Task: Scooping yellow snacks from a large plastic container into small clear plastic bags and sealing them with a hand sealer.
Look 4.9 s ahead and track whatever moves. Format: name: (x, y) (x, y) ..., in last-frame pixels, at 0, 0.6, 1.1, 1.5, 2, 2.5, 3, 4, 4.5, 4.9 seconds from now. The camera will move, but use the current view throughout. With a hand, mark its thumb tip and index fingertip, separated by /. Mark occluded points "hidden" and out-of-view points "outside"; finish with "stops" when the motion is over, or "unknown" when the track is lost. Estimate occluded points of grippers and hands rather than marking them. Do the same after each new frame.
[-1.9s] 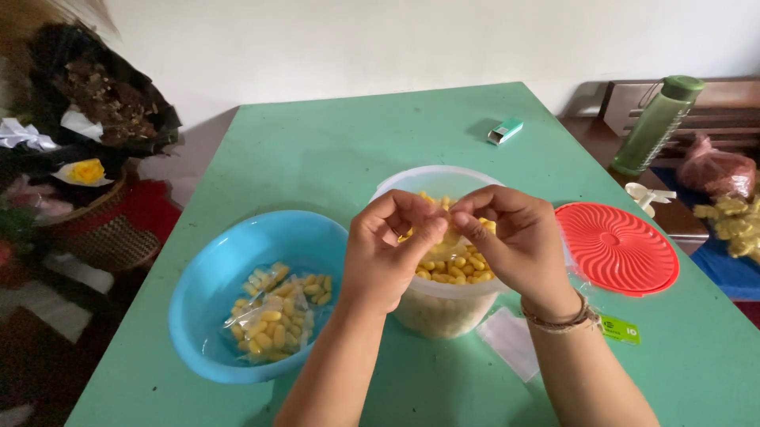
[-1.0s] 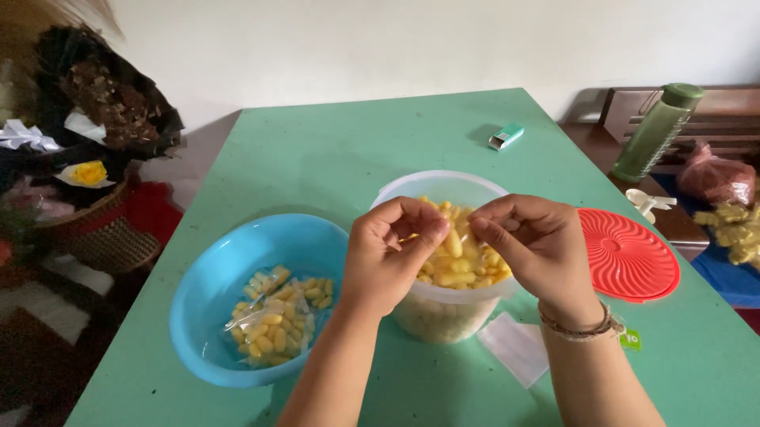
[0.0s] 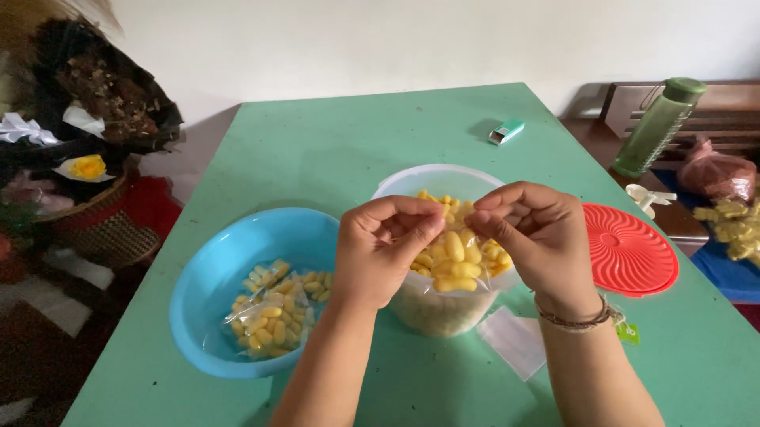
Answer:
small clear bag of yellow snacks: (458, 257) (467, 266) (468, 269) (459, 264) (464, 264) (470, 266) (471, 269) (474, 258) (469, 264) (460, 256)
left hand: (444, 217)/(441, 207) (442, 222)/(445, 222) (446, 233)/(445, 232) (437, 234)/(440, 221) (437, 231)/(447, 232) (454, 245)/(466, 245) (462, 250)/(456, 255) (465, 235)/(461, 238) (469, 248)/(459, 256) (457, 240)/(447, 225)
right hand: (472, 216)/(476, 209) (488, 217)/(489, 216) (487, 231)/(486, 229) (477, 227)/(476, 220) (488, 226)/(489, 227) (488, 245)/(484, 237) (487, 248)/(481, 250) (484, 239)/(481, 239) (477, 248)/(482, 248) (473, 241)/(474, 241)

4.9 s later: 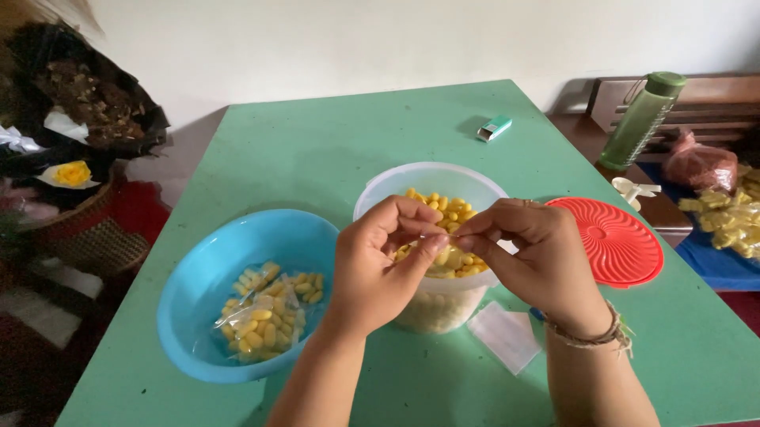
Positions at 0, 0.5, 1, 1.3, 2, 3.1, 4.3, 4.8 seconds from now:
small clear bag of yellow snacks: (446, 254) (448, 242) (436, 234) (418, 232) (438, 258) (438, 274) (441, 275) (437, 260)
blue and metal stapler: (538, 314) (538, 314) (538, 314) (538, 314) (572, 323) (467, 292) (491, 283) (500, 269)
left hand: (442, 237)/(432, 223) (451, 221)/(448, 220) (430, 201)/(431, 206) (406, 204)/(407, 208) (438, 233)/(435, 240) (464, 267)/(462, 265) (493, 293)/(465, 271) (466, 275)/(459, 221)
right hand: (459, 238)/(460, 239) (470, 226)/(470, 227) (470, 236)/(456, 212) (562, 213)/(555, 191) (568, 311)/(573, 293) (493, 314)/(473, 257) (472, 304)/(472, 270) (497, 281)/(483, 240)

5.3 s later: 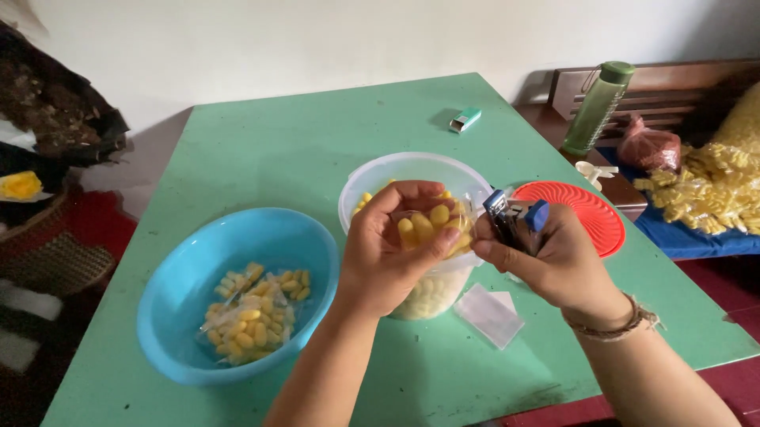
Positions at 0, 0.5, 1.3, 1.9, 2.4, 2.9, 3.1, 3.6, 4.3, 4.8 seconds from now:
small clear bag of yellow snacks: (432, 227) (442, 208) (439, 220) (454, 245) (442, 243) (422, 221) (439, 226) (457, 218) (452, 219) (473, 264)
blue and metal stapler: (517, 223) (524, 213) (504, 256) (507, 256) (500, 255) (523, 243) (544, 258) (537, 250) (503, 262) (506, 278)
left hand: (455, 232)/(442, 195) (471, 242)/(453, 187) (462, 245)/(443, 196) (450, 254)/(449, 201) (454, 263)/(451, 230) (427, 242)/(425, 226) (443, 242)/(439, 216) (481, 263)/(454, 214) (472, 258)/(438, 208) (476, 273)/(443, 224)
right hand: (478, 248)/(544, 251) (475, 226)/(487, 242) (494, 287)/(480, 237) (488, 284)/(483, 243) (475, 279)/(492, 254) (533, 236)/(505, 223) (570, 239)/(504, 234) (482, 247)/(490, 252) (506, 290)/(467, 229) (500, 299)/(486, 256)

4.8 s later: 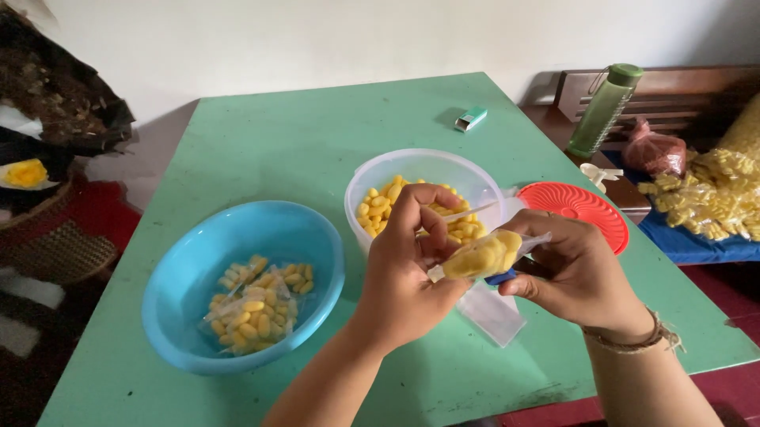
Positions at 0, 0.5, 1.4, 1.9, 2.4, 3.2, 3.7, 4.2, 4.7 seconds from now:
small clear bag of yellow snacks: (483, 255) (471, 256) (449, 252) (426, 213) (267, 218) (262, 292) (259, 297) stops
blue and metal stapler: (513, 272) (514, 265) (504, 267) (516, 259) (534, 288) (536, 294) (544, 295) stops
small clear plastic bag: hidden hidden hidden hidden (493, 313) (493, 313) (489, 309) (494, 314) (459, 338)
left hand: (485, 265)/(454, 215) (473, 284)/(473, 226) (484, 285)/(473, 234) (453, 250)/(455, 220) (310, 238)/(297, 219) (250, 307)/(227, 259) (446, 346)/(445, 330) (485, 342)/(467, 322) (469, 338)/(453, 319)
right hand: (508, 290)/(494, 249) (496, 286)/(483, 247) (474, 286)/(475, 249) (511, 289)/(496, 236) (518, 297)/(528, 274) (522, 297)/(532, 279) (495, 325)/(506, 311) (488, 337)/(496, 295) (478, 337)/(475, 327)

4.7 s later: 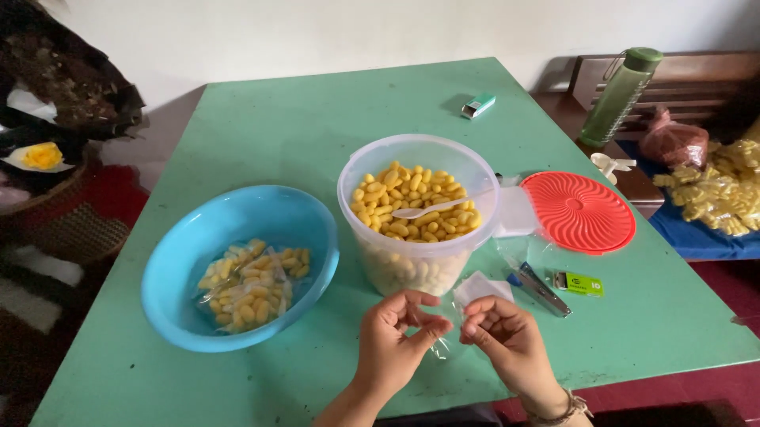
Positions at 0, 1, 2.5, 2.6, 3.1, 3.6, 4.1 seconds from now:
small clear plastic bag: (445, 325) (351, 165) (380, 175) (380, 174) (383, 173) (388, 171) (396, 174)
white plastic spoon: (431, 209) (427, 204) (441, 172) (439, 172) (438, 170) (445, 163) (433, 151)
left hand: (454, 324)/(439, 306) (352, 152)/(354, 125) (375, 191)/(375, 165) (373, 190)/(374, 163) (373, 187)/(378, 162) (376, 184)/(382, 161) (391, 182)/(392, 159)
right hand: (465, 325)/(464, 315) (453, 196)/(453, 188) (485, 153)/(468, 152) (482, 152)/(466, 152) (487, 147)/(469, 148) (491, 140)/(478, 140) (475, 127)/(464, 132)

